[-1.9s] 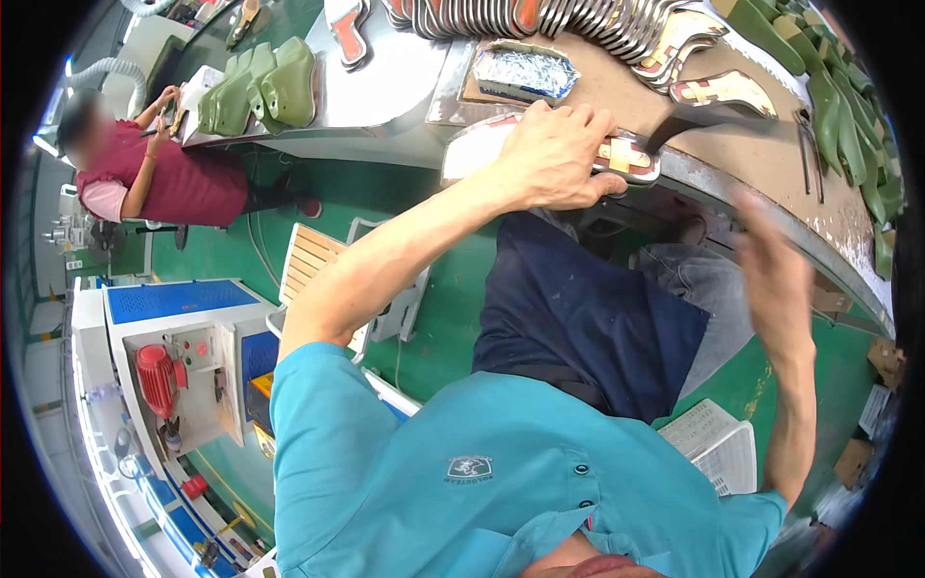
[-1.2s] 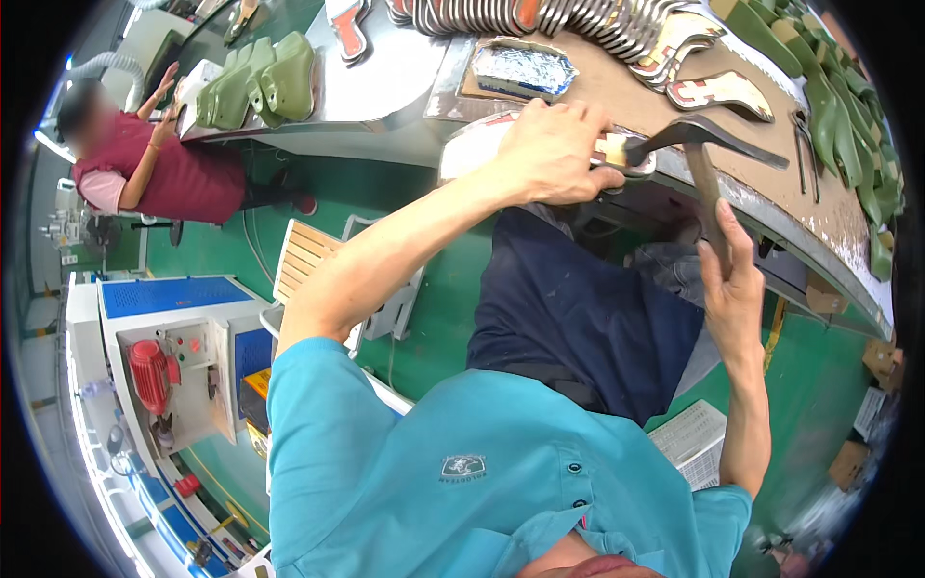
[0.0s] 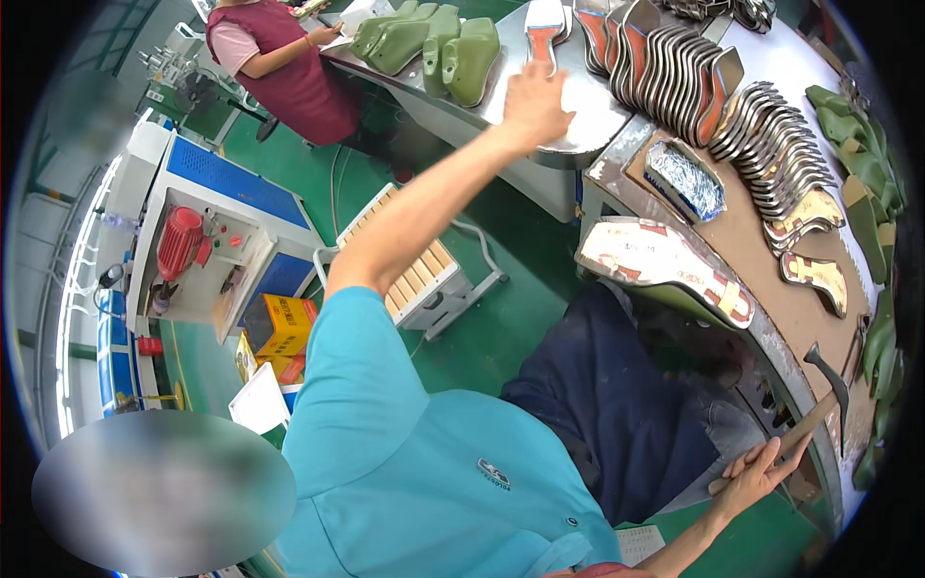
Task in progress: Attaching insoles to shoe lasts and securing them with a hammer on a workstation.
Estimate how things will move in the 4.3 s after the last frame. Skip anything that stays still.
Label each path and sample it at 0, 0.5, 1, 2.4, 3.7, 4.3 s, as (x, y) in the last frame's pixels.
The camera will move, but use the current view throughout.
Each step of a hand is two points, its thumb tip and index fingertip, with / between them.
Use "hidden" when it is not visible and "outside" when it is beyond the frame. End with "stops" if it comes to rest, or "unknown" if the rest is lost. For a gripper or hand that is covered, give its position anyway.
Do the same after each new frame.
cobbler's hammer with wooden handle: (814, 418) (809, 421) (772, 403) (831, 381) (822, 366) (821, 376)
green shoe last with attached insole: (473, 61) (500, 33) (455, 75) (801, 173) (472, 48) (476, 61)
left hand: (577, 116)/(567, 74) (501, 74)/(481, 26) (468, 69)/(478, 72) (783, 114)/(792, 126) (484, 81)/(460, 43) (595, 104)/(572, 75)
right hand: (781, 441)/(806, 432) (777, 439)/(803, 432) (736, 430)/(773, 419) (782, 391)/(815, 381) (813, 399)/(828, 383) (704, 333)/(732, 266)

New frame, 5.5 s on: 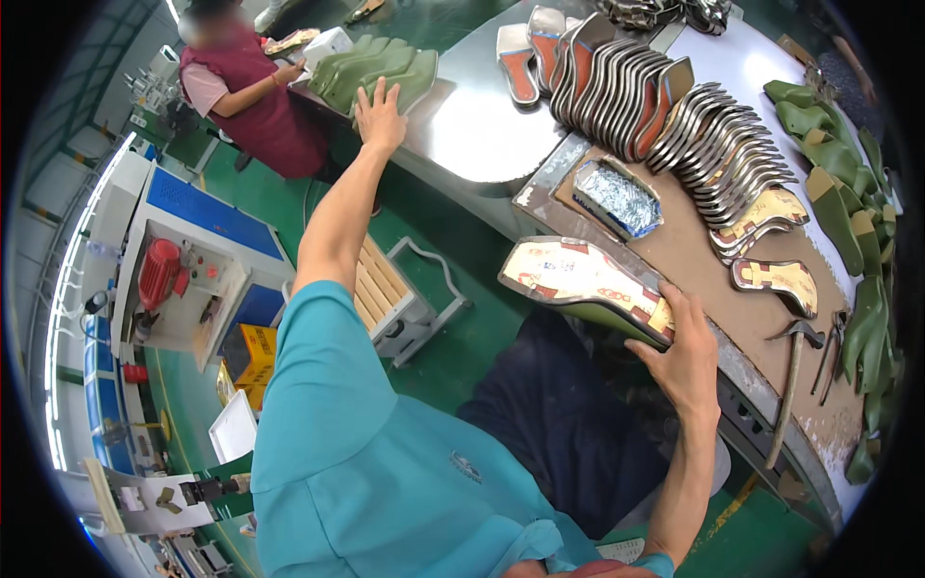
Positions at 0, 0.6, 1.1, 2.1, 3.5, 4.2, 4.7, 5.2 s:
green shoe last with attached insole: (590, 289) (614, 284) (470, 80) (449, 99) stops
orange and cream insole: (776, 279) (776, 279) (776, 279) (823, 249) (758, 239) (769, 255) (744, 267) (700, 245)
bare green shoe last: (834, 221) (834, 221) (834, 221) (834, 221) (809, 254) (702, 283) (678, 294) (639, 361)
left hand: (407, 115)/(396, 84) (598, 291)/(566, 249) (477, 128)/(454, 66) (771, 256)/(776, 240) (740, 267)/(740, 246) (678, 242)/(707, 243) (634, 301)/(675, 306) (613, 267)/(689, 299)
right hand: (635, 346)/(666, 287) (628, 345)/(671, 296) (637, 362)/(674, 320) (718, 351)/(733, 341) (804, 245)/(824, 251) (707, 296)/(750, 265) (635, 340)/(678, 305) (598, 447)/(637, 380)

